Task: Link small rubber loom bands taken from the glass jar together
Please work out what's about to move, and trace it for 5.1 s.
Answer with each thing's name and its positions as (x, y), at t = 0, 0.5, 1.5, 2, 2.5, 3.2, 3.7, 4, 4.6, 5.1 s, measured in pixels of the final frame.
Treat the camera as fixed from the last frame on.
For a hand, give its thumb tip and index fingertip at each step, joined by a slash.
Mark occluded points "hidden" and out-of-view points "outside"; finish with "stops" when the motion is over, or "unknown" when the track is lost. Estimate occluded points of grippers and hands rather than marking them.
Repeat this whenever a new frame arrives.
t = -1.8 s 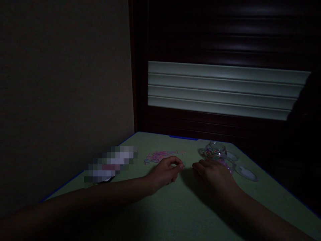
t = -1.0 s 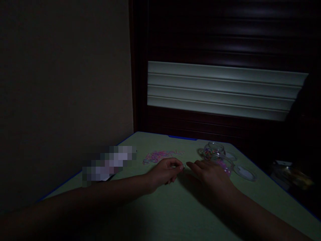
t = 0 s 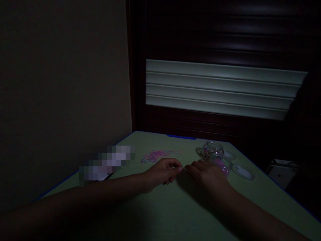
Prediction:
left hand: (184, 168)/(181, 172) (184, 167)/(181, 172) (182, 169)/(181, 173) (182, 171)/(181, 173) (184, 171)/(182, 174) (184, 171)/(182, 174) (182, 172)/(180, 174) (176, 170)/(175, 174) (158, 156)/(157, 159) (159, 160)/(159, 165)
right hand: (190, 173)/(189, 175) (193, 173)/(192, 177) (226, 157)/(222, 159) (224, 160)/(221, 162) (226, 160)/(222, 161) (211, 164)/(205, 161) (196, 175)/(196, 180) stops

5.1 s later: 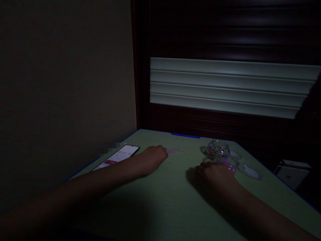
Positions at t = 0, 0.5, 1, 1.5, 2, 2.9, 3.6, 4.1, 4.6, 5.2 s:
small rubber loom band: hidden hidden hidden hidden (182, 165) (186, 168) (187, 167) (188, 166) (189, 167) hidden
left hand: (164, 157)/(164, 162) (163, 157)/(165, 161) (170, 159)/(169, 163) (174, 159)/(174, 161) (185, 161)/(182, 164) (188, 166)/(186, 168) stops
right hand: (199, 172)/(201, 178) (199, 172)/(201, 178) (200, 172)/(201, 178) (199, 173)/(201, 179) (198, 173)/(200, 178) (190, 179)/(187, 177) (197, 175)/(192, 175) (198, 171)/(195, 172) (199, 170)/(196, 172) (212, 161)/(207, 160)

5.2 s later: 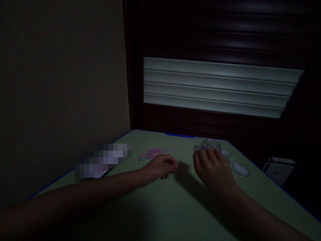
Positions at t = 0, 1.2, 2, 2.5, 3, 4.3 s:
left hand: (178, 166)/(177, 168) (179, 167)/(176, 169) (179, 169)/(177, 170) (171, 165)/(171, 168) (160, 159)/(158, 162) (159, 164)/(159, 168)
right hand: (203, 159)/(198, 159) (211, 157)/(213, 158) (196, 173)/(192, 173) (197, 171)/(193, 173) (198, 172)/(194, 174) (197, 170)/(192, 169)

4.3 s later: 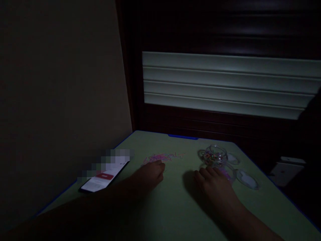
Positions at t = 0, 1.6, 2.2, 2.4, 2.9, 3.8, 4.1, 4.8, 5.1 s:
small rubber loom band: hidden (184, 173) (185, 174) (187, 173) (216, 161) (224, 161) hidden hidden hidden
left hand: (162, 173)/(162, 176) (177, 175)/(181, 179) (179, 175)/(182, 180) (180, 175)/(181, 180) (179, 178)/(182, 181) (178, 179)/(181, 183) (178, 179)/(180, 183) (175, 179)/(175, 182) (162, 163)/(161, 166)
right hand: (202, 181)/(197, 179) (189, 177)/(186, 174) (192, 180)/(188, 179) (193, 181)/(188, 178) (223, 164)/(217, 163) (229, 162)/(227, 165) (223, 167)/(217, 166) (192, 191)/(187, 187) (191, 190)/(185, 185)

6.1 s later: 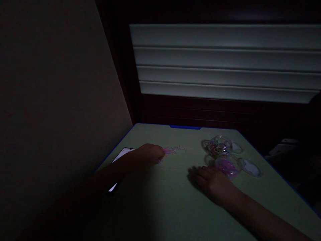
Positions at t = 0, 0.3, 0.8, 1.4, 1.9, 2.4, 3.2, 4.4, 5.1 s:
small rubber loom band: hidden hidden hidden (186, 169) (190, 169) (191, 170) (192, 172) (230, 156) hidden
left hand: (158, 160)/(159, 161) (159, 158)/(158, 161) (164, 155)/(163, 159) (187, 168)/(184, 169) (189, 166)/(188, 168) (190, 169)/(189, 170) stops
right hand: (197, 181)/(191, 177) (197, 181)/(191, 177) (197, 181)/(190, 177) (197, 180)/(193, 177) (196, 178)/(198, 176) (197, 176)/(196, 174) (198, 178)/(195, 175) (242, 161)/(235, 161) (241, 160)/(234, 159)

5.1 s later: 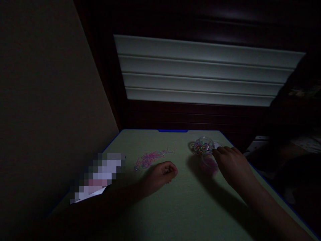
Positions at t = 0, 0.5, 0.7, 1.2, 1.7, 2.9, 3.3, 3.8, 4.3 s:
left hand: (177, 172)/(176, 174) (178, 174)/(176, 175) (177, 174)/(177, 175) (169, 179)/(169, 183) (146, 178)/(145, 176) (139, 173)/(148, 166) (165, 174)/(172, 172) (172, 171)/(174, 172) (173, 175)/(175, 175)
right hand: (220, 158)/(215, 157) (195, 174)/(192, 174) (190, 177)/(187, 177) (189, 176)/(185, 174) (188, 176)/(184, 173) (188, 176)/(185, 173) (189, 176)/(188, 175) (188, 173)/(183, 166) (186, 175)/(184, 174)

